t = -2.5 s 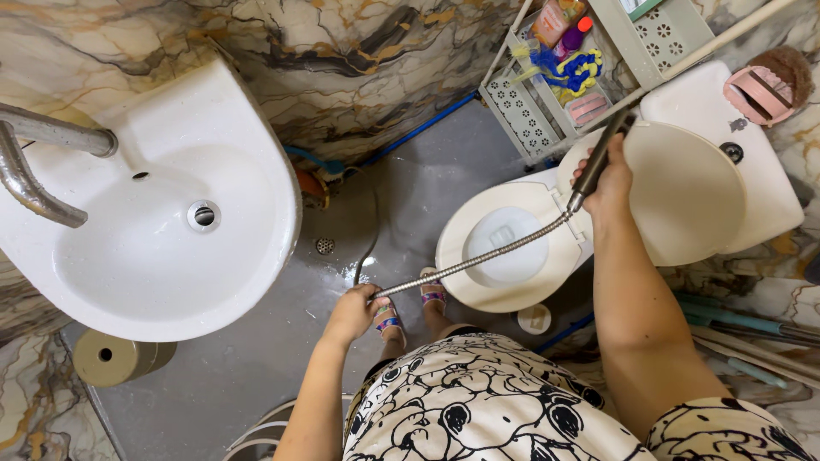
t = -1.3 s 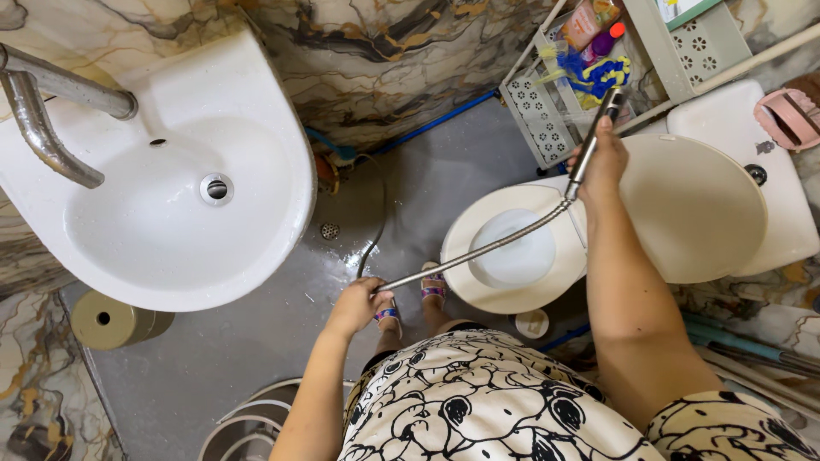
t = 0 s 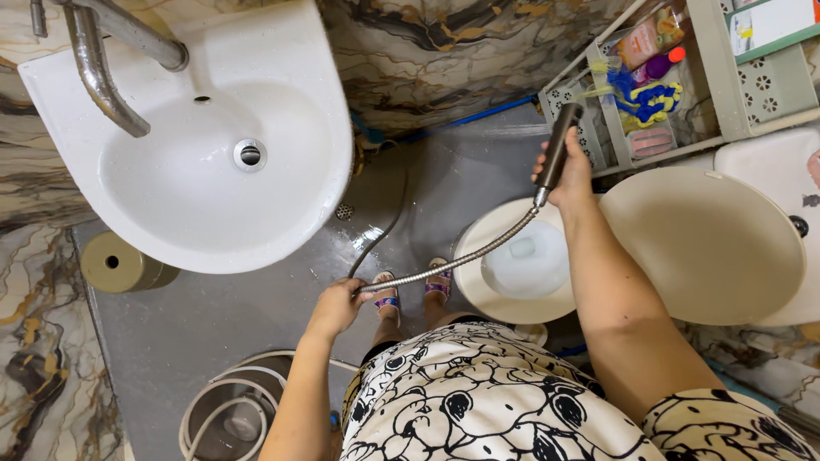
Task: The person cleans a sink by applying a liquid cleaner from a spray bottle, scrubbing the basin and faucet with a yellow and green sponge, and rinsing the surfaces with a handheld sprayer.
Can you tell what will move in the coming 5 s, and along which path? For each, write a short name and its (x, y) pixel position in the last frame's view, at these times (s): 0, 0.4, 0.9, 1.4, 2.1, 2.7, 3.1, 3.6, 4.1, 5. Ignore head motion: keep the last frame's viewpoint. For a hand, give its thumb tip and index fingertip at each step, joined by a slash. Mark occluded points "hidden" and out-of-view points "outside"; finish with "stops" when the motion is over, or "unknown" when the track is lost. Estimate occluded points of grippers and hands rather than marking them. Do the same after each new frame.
metal handheld sprayer with hose: (557, 151) (537, 151) (594, 173) (500, 179) (466, 189) (594, 161) (640, 179) (575, 198) (516, 211) (435, 305)
left hand: (371, 294)/(364, 286) (374, 307)/(364, 299) (412, 311)/(396, 302) (379, 343)/(369, 336) (373, 347)/(364, 339) (412, 314)/(399, 303) (429, 317)/(420, 301) (390, 337)/(382, 322) (366, 363)/(358, 349) (311, 357)/(315, 348)
right hand: (578, 126)/(548, 148) (552, 127)/(528, 150) (613, 149)/(585, 168) (505, 154)/(489, 180) (465, 170)/(458, 190) (599, 137)/(581, 160) (657, 150)/(628, 171) (589, 169)/(565, 192) (528, 180)/(508, 205) (426, 313)/(438, 326)

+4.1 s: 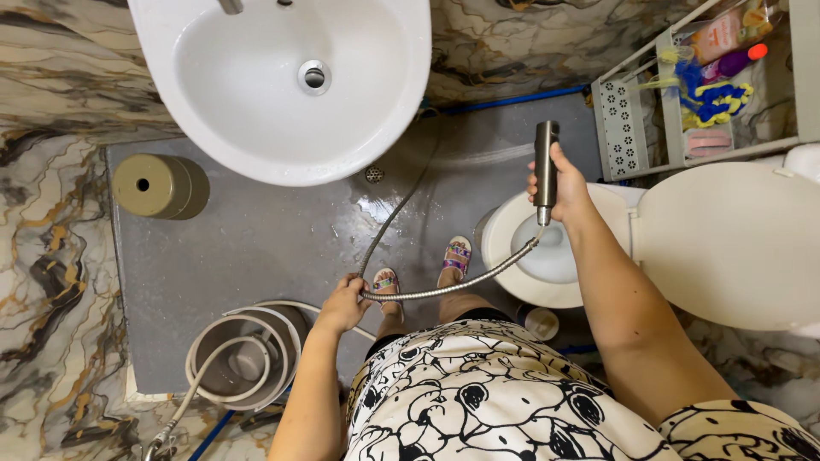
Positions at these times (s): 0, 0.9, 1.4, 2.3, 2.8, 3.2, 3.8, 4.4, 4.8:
metal handheld sprayer with hose: (545, 169) (448, 255) (545, 333) (526, 254) (624, 194) (509, 191) (465, 180) (548, 137) outside
left hand: (370, 302)/(365, 288) (319, 287)/(323, 280) (373, 319)/(376, 302) (339, 314)/(337, 298) (367, 308)/(370, 279) (319, 309)/(315, 287) (309, 316)/(306, 297) (340, 274)/(339, 259) (393, 229)/(396, 211)
right hand: (562, 139)/(537, 165) (439, 257)/(448, 274) (548, 320)/(539, 327) (542, 242)/(520, 249) (668, 165)/(624, 180) (540, 163)/(508, 184) (470, 155)/(458, 179) (576, 115)/(540, 132) outside

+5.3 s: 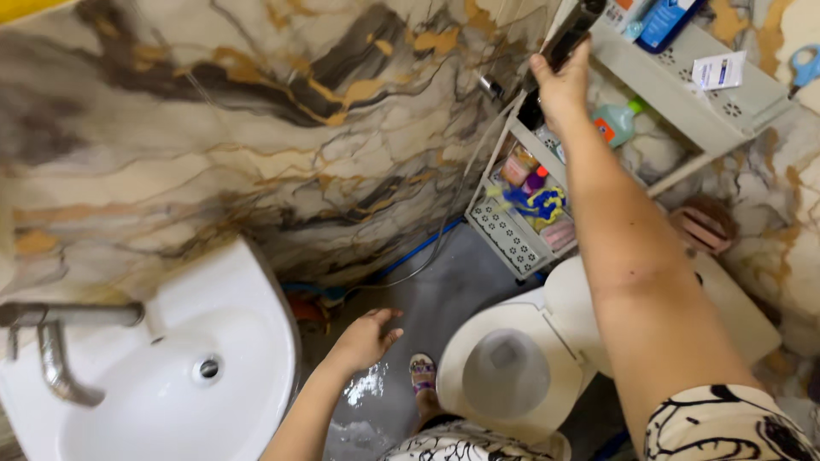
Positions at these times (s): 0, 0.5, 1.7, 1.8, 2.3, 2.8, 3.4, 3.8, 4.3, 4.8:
metal handheld sprayer with hose: (561, 49) (534, 51) hidden hidden hidden hidden (522, 77) stops
pink scrub brush with loop handle: (559, 233) (559, 233) (559, 233) (570, 234) (510, 228) (498, 248) (647, 243) (670, 231) (650, 245) (650, 245)
yellow and green sponge: hidden hidden hidden hidden (578, 241) (573, 253) (536, 235) (540, 237) (423, 233) (234, 287)
left hand: (401, 331)/(398, 313) (421, 295)/(417, 280) (462, 316)/(463, 308) (463, 316)/(463, 308) (484, 264)/(474, 263) (471, 272)/(467, 278) (613, 271)/(612, 267) (626, 270)/(629, 245) (412, 304)/(407, 292) (374, 420)/(368, 409)
right hand: (535, 58)/(576, 24) (503, 74)/(528, 50) (540, 245)/(553, 245) (543, 243)/(553, 246) (493, 271)/(490, 267) (558, 259)/(562, 262) (504, 269)/(520, 259) (507, 278)/(525, 263) (427, 280)/(429, 246) (274, 332)/(264, 296)

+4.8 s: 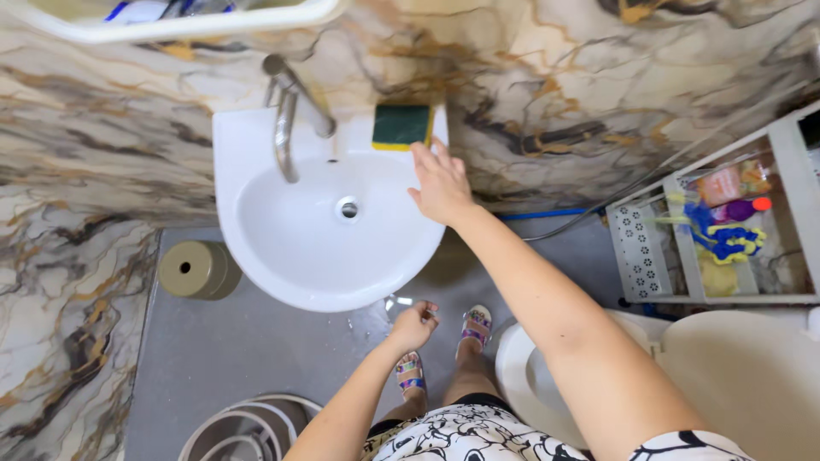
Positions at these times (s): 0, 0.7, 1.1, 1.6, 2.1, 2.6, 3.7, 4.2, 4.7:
teal spray bottle with green trigger: outside outside outside outside outside outside (693, 206) (617, 193) (596, 188)
left hand: (435, 320)/(433, 309) (417, 327)/(419, 326) (405, 345)/(410, 338) (371, 366)/(370, 349) (542, 262)/(548, 246) (587, 251)/(593, 236) (600, 237)/(608, 212) (474, 238)/(482, 211) (441, 255)/(449, 229)
right hand: (408, 192)/(415, 153) (430, 263)/(429, 244) (344, 243)/(343, 222) (341, 242)/(350, 209) (645, 200)/(658, 179) outside (752, 205)/(741, 196) (646, 190)/(638, 183) (638, 192)/(625, 184)

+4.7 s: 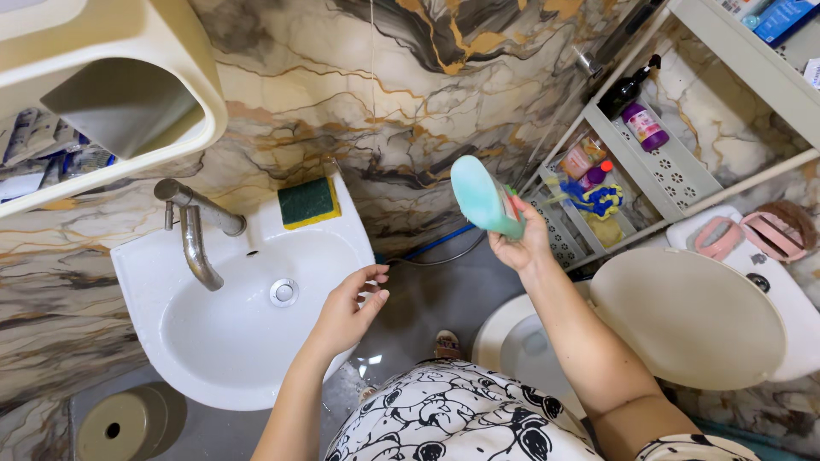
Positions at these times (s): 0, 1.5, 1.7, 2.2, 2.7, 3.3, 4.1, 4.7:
teal spray bottle with green trigger: (487, 199) (546, 162) (525, 165) (510, 193) (451, 232) (407, 241) (399, 269) (327, 305)
left hand: (384, 295)/(384, 271) (408, 296)/(405, 268) (411, 296)/(407, 268) (412, 295)/(410, 267) (392, 238)/(383, 226) (370, 266)/(360, 253) (441, 278)/(407, 261) (392, 308)/(337, 279)
right hand: (515, 193)/(505, 190) (550, 179)/(524, 185) (548, 176)/(528, 180) (542, 181)/(520, 171) (494, 197)/(487, 180) (360, 236)/(362, 219) (353, 240)/(348, 229) (268, 303)/(265, 282)

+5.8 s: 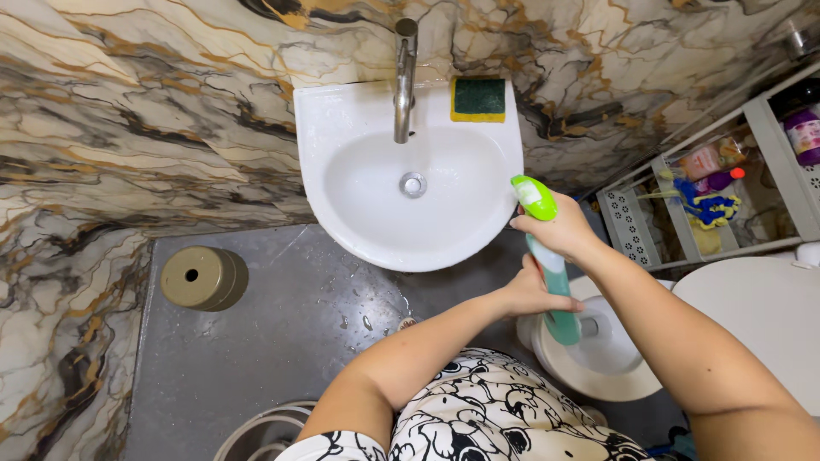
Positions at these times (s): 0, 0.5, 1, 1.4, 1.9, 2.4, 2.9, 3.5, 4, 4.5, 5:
teal spray bottle with green trigger: (548, 262) (546, 307) (468, 340) (506, 326) (509, 316) (463, 305) (564, 241) outside outside outside hidden
left hand: (577, 307)/(539, 249) (580, 343)/(553, 290) (499, 347)/(457, 312) (527, 354)/(493, 309) (527, 354)/(501, 297) (483, 337)/(462, 285) (530, 290)/(515, 225) (718, 248)/(758, 184) (669, 239)/(690, 186) (575, 157)/(581, 133) (349, 76)/(382, 60)
right hand: (514, 223)/(521, 211) (501, 282)/(500, 265) (422, 325)/(416, 299) (477, 296)/(476, 276) (480, 286)/(488, 269) (430, 271)/(440, 245) (591, 255)/(588, 220) outside outside (761, 127)/(812, 104) (458, 135)/(459, 86)

